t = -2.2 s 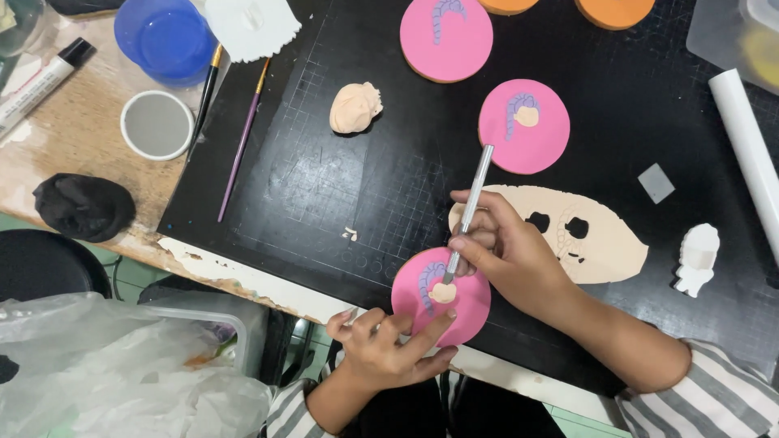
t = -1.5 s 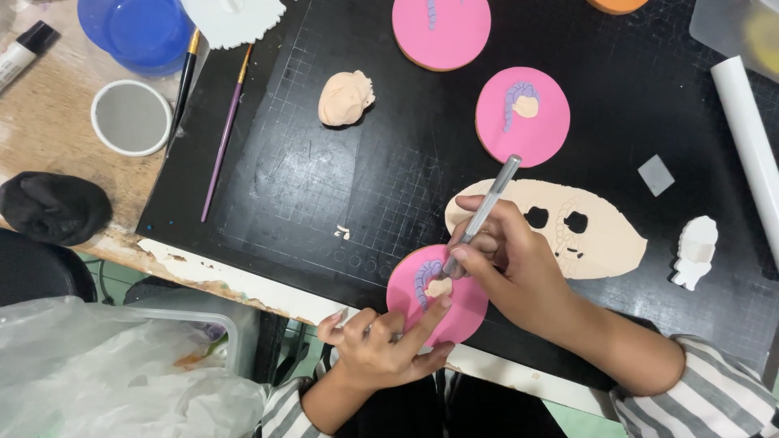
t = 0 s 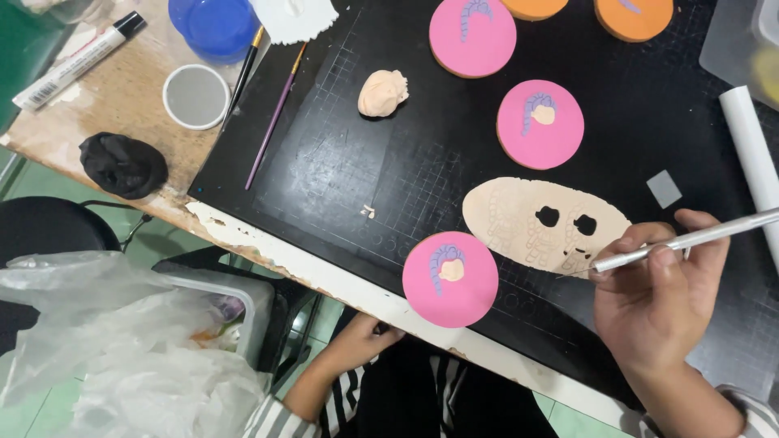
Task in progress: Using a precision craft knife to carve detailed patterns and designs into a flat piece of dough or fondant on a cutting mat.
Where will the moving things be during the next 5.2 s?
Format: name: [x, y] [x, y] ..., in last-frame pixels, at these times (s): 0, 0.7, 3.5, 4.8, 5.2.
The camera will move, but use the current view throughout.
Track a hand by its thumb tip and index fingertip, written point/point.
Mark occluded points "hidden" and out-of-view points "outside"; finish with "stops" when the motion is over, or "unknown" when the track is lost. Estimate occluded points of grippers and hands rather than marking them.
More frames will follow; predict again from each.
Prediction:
silver craft knife: [688, 240] [693, 246] [542, 330] [519, 322] [518, 319]
left hand: [403, 331]/[413, 314] [484, 364]/[488, 349] unknown
right hand: [661, 248]/[681, 220] [649, 250]/[670, 232] [518, 362]/[510, 308] [479, 338]/[493, 301] [481, 339]/[492, 298]

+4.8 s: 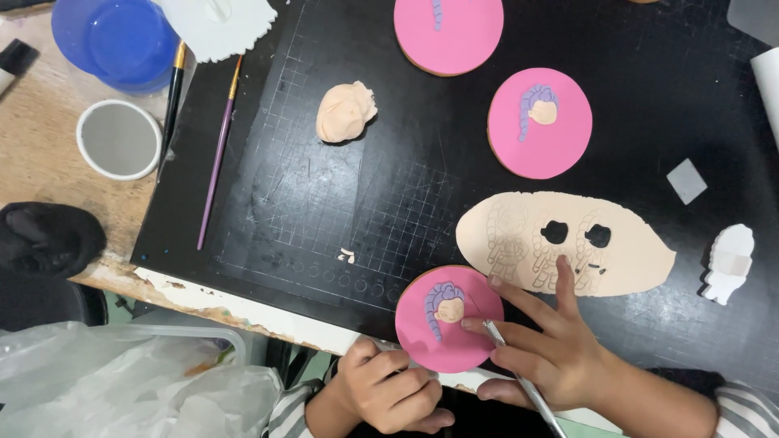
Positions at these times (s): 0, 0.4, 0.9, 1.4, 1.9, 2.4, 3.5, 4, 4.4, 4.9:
silver craft knife: [523, 378] [523, 374] [516, 373] [514, 375] [512, 356] [502, 358] [544, 393] [495, 405] [488, 403] [481, 402]
left hand: [452, 418]/[429, 382] [452, 417]/[429, 380] [450, 418]/[429, 377] [451, 417]/[428, 379] [452, 419]/[428, 381] [452, 419]/[427, 382] [456, 401]/[386, 363] [457, 387]/[382, 357] stops
right hand: [479, 396]/[492, 355] [482, 397]/[490, 352] [476, 398]/[483, 352] [478, 397]/[486, 357] [485, 386]/[476, 333] [476, 388]/[467, 338] [516, 391]/[514, 379] [480, 392]/[463, 382] [468, 381]/[460, 375] [458, 378]/[456, 370]

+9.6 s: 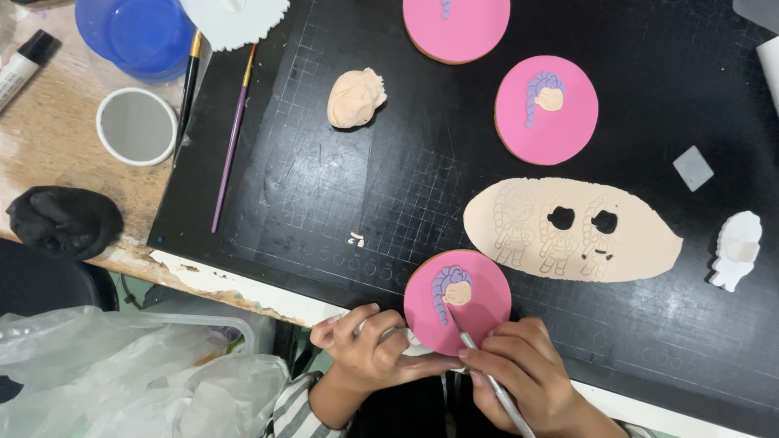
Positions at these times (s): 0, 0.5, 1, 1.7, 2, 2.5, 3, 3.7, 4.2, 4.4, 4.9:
silver craft knife: [493, 382] [491, 378] [512, 387] [489, 363] [488, 359] [488, 357] [493, 359] [505, 345] [498, 348] [494, 354] [529, 376]
right hand: [474, 366]/[465, 353] [472, 363]/[464, 350] [494, 382]/[478, 363] [469, 408]/[474, 358] [467, 411]/[475, 358] [465, 409]/[474, 360] [471, 405]/[478, 358] [474, 381]/[489, 333] [462, 402]/[475, 335] [457, 403]/[471, 335] [487, 408]/[490, 349]

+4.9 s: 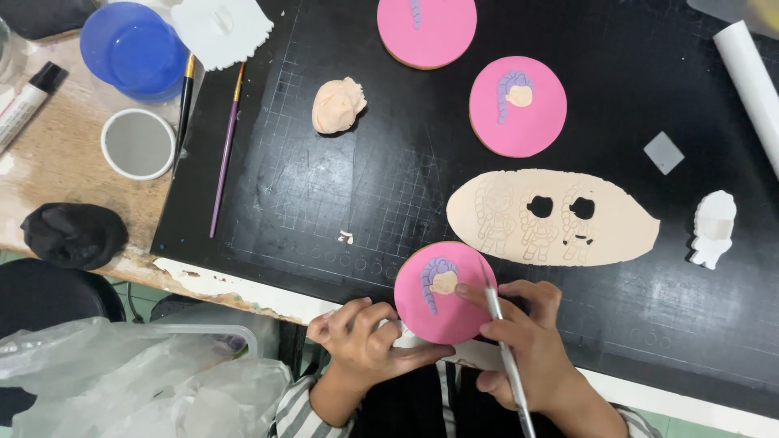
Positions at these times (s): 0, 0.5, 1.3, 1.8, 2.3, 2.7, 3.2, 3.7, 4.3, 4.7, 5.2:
silver craft knife: [505, 349] [503, 349] [636, 264] [638, 246] [627, 235] stops
purple-handled paintbrush: [226, 150] [226, 150] [226, 150] [226, 150] [226, 150] [223, 163] [522, 246] [573, 336] [560, 345] stops
left hand: [457, 348]/[389, 330] [458, 350]/[389, 331] [451, 356]/[389, 338] [450, 358]/[385, 342] [453, 358]/[384, 344] [450, 361]/[380, 348] [445, 362]/[380, 340] [450, 357]/[395, 324] stops
right hand: [475, 389]/[478, 335] [470, 371]/[474, 327] [608, 269]/[614, 244] [669, 251]/[648, 220] [390, 171]/[338, 164] [224, 131]/[244, 147] [413, 217]/[423, 213] [499, 313]/[527, 316] [488, 318]/[519, 329] stops

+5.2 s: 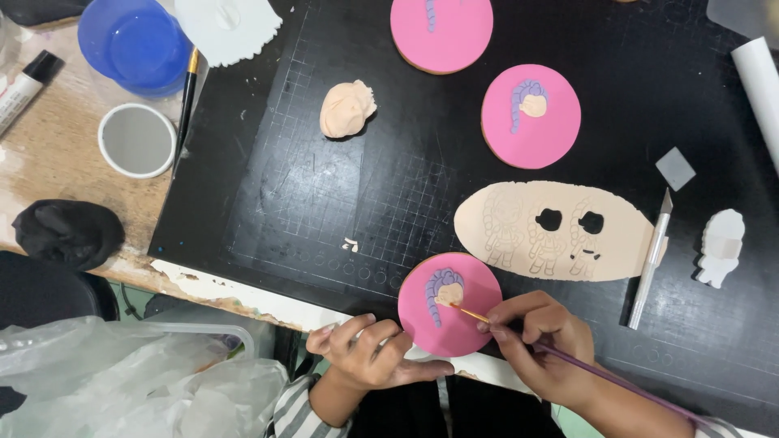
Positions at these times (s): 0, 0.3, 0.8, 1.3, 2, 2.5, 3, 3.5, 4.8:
purple-handled paintbrush: [575, 361] [575, 360] [573, 359] [574, 355] [577, 357] [580, 355] [571, 358] [577, 353] [589, 336]
right hand: [500, 330]/[530, 343] [500, 327]/[531, 340] [501, 327]/[529, 340] [500, 322]/[527, 332] [501, 319]/[528, 333] [506, 318]/[532, 330] [500, 323]/[524, 335] [507, 320]/[531, 332] [507, 305]/[531, 312]

